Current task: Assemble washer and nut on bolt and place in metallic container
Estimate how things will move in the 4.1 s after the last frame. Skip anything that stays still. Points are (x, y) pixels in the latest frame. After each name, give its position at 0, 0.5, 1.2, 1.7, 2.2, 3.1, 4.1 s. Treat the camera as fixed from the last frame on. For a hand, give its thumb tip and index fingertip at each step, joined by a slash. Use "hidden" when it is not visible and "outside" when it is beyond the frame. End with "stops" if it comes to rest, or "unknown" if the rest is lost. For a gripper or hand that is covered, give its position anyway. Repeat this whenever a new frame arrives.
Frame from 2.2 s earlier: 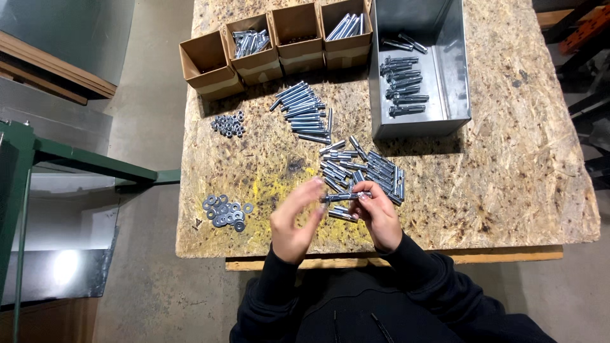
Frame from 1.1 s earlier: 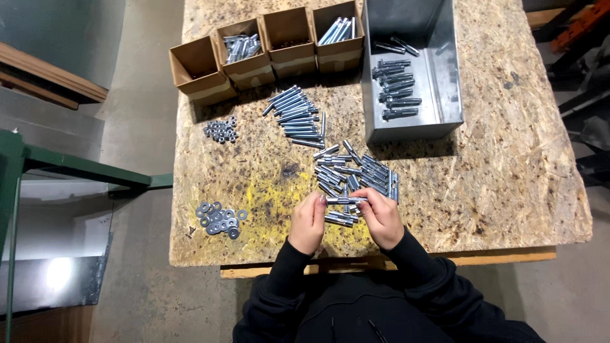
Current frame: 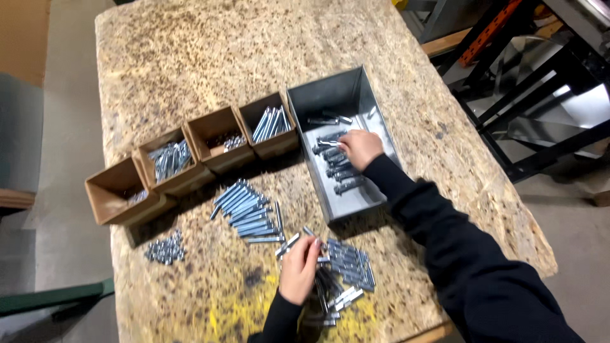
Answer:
assembled sleeve anchor bolt: (331, 143) (323, 130) hidden hidden hidden hidden hidden
metal anchor sleeve: (318, 326) (318, 326) (318, 326) (318, 326) (311, 325) (220, 326) (237, 326)
silver threaded bolt: (264, 239) (264, 239) (264, 239) (264, 239) (264, 239) (267, 234) (275, 314)
left hand: (316, 243)/(320, 248) (302, 236)/(306, 239) (297, 253)/(304, 256) (278, 311)/(276, 307) (313, 328)/(305, 317) (218, 336)/(212, 334) (234, 332)/(232, 326)
right hand: (340, 143)/(340, 145) (328, 132)/(330, 130) (345, 154)/(343, 150) (351, 274)/(346, 271) (324, 325)/(319, 320) (282, 226)/(282, 218) (299, 302)/(295, 296)

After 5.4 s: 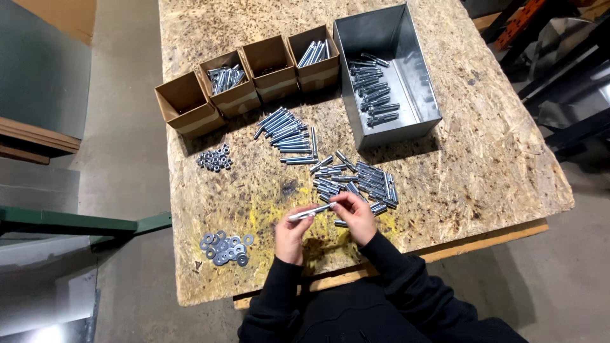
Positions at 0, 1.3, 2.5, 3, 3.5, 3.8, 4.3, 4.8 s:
metal anchor sleeve: (301, 215) (302, 218) (303, 217) (301, 208) (287, 189) (286, 182) (285, 181) (283, 204)
silver threaded bolt: (322, 209) (302, 218) (304, 217) (301, 208) (287, 189) (285, 182) (284, 181) (283, 204)
flat steel washer: hidden (249, 240) (286, 222) (290, 211) (276, 196) (275, 187) (274, 186) (271, 208)
steel hex nut: hidden hidden hidden hidden hidden hidden (255, 189) (262, 212)
left hand: (315, 214)/(310, 207) (254, 243)/(245, 239) (291, 226)/(284, 216) (241, 198)/(240, 193) (234, 169)/(227, 164) (236, 168)/(228, 169) (257, 191)/(252, 182) (264, 213)/(257, 206)
right hand: (332, 204)/(330, 197) (314, 213)/(309, 209) (320, 212)/(314, 206) (315, 205)/(310, 200) (301, 188)/(296, 182) (296, 181)/(292, 177) (301, 178)/(296, 172) (303, 197)/(298, 191)

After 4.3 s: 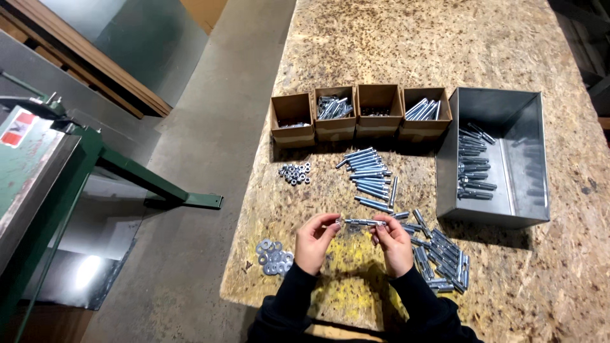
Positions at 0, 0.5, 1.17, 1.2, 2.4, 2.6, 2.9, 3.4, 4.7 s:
metal anchor sleeve: (363, 222) (364, 247) (373, 250) (373, 250) (378, 251) (376, 253) (380, 253) (421, 255) (461, 151)
silver threaded bolt: (363, 222) (365, 247) (375, 251) (375, 250) (379, 251) (377, 253) (381, 253) (422, 255) (462, 151)
flat steel washer: (349, 222) (349, 246) (356, 249) (356, 249) (360, 249) (357, 251) (361, 251) hidden hidden
steel hex nut: (338, 221) (343, 248) (353, 251) (352, 250) (356, 249) (354, 252) (358, 250) hidden hidden
left hand: (340, 224)/(338, 213) (345, 250)/(340, 240) (350, 250)/(348, 243) (349, 250)/(348, 246) (353, 254)/(353, 232) (350, 250)/(354, 245) (357, 247)/(356, 262) (410, 244)/(403, 253) (381, 204)/(385, 214)
right hand: (379, 225)/(376, 217) (381, 247)/(377, 238) (390, 251)/(386, 242) (390, 251)/(386, 242) (395, 255)/(392, 247) (394, 255)/(390, 247) (397, 257)/(392, 249) (434, 263)/(430, 259) (472, 156)/(467, 154)

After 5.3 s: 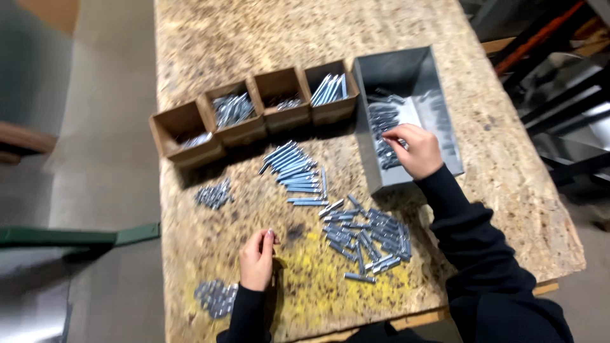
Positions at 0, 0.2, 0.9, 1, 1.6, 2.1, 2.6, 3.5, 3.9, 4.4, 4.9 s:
silver threaded bolt: (324, 184) (324, 184) (321, 175) (323, 174) (303, 243) (284, 269) (349, 259) (342, 278) (329, 282) (294, 259) (280, 251)
metal anchor sleeve: hidden hidden hidden hidden hidden hidden hidden (284, 267) (290, 269) (288, 256) (278, 249)
left hand: (269, 234)/(275, 239) (252, 257)/(258, 259) (258, 273)/(261, 272) (264, 271)/(268, 269) (235, 227)/(231, 221) (217, 282)/(206, 276) (318, 258)/(321, 245) (292, 273)/(294, 260) (300, 272)/(299, 263) (306, 263)/(300, 251) (206, 291)/(194, 282)
right hand: (386, 138)/(385, 136) (363, 183)/(359, 180) (320, 190)/(331, 191) (323, 190)/(331, 190) (314, 259)/(313, 252) (297, 281)/(295, 274) (357, 272)/(356, 265) (362, 287)/(357, 276) (347, 285)/(343, 277) (311, 262)/(304, 250) (299, 254)/(293, 244)

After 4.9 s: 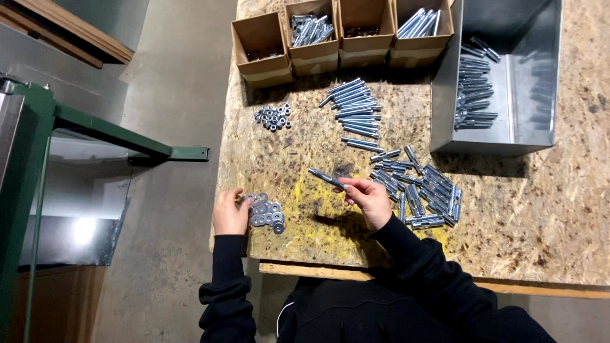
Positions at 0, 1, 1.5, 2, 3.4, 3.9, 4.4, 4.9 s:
silver threaded bolt: (329, 179) (329, 185) (335, 183) (336, 166) (347, 192) (356, 219) (352, 218) (349, 213)
metal anchor sleeve: (327, 178) (329, 185) (335, 183) (336, 166) (347, 192) (356, 219) (352, 218) (349, 213)
flat steel washer: (248, 200) (309, 174) (319, 175) (322, 158) (328, 188) (335, 218) (333, 215) (330, 211)
steel hex nut: hidden hidden hidden hidden (322, 189) (331, 220) (329, 216) (328, 215)
left hand: (250, 203)/(242, 192) (308, 179)/(304, 170) (318, 179)/(311, 171) (287, 137)/(283, 126) (325, 188)/(323, 179) (334, 225)/(331, 215) (330, 217)/(328, 208) (325, 216)/(324, 202)
right hand: (346, 187)/(341, 177) (349, 193)/(346, 183) (355, 187)/(348, 180) (353, 171)/(347, 165) (371, 196)/(368, 186) (382, 216)/(375, 210) (379, 215)/(371, 208) (377, 213)/(367, 208)

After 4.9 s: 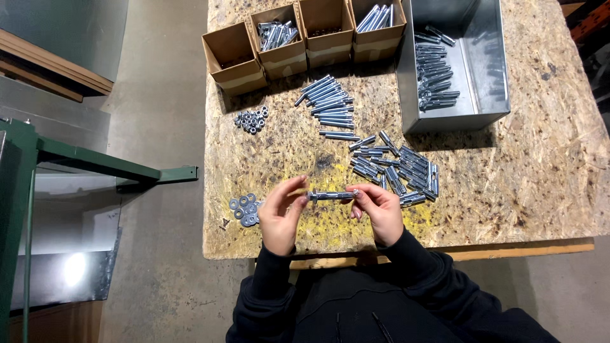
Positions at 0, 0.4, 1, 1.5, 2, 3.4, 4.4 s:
silver threaded bolt: (333, 195) (332, 193) (339, 190) (341, 193) (355, 185) (454, 65) hidden
metal anchor sleeve: (333, 195) (332, 193) (339, 190) (339, 193) (354, 185) (454, 65) hidden
flat steel washer: (315, 195) (315, 193) (321, 190) (320, 192) (336, 183) (454, 57) hidden
steel hex nut: (310, 195) (310, 193) (318, 189) (316, 193) (334, 182) (453, 54) hidden
left hand: (308, 196)/(305, 183) (295, 188)/(300, 183) (305, 190)/(307, 179) (314, 189)/(318, 207) (332, 177)/(331, 190) (378, 100)/(379, 107) (360, 120)/(363, 122)
right hand: (358, 191)/(348, 188) (357, 189)/(349, 185) (364, 186)/(357, 182) (363, 188)/(356, 184) (378, 181)/(369, 181) (457, 76)/(454, 81) (462, 94)/(467, 95)

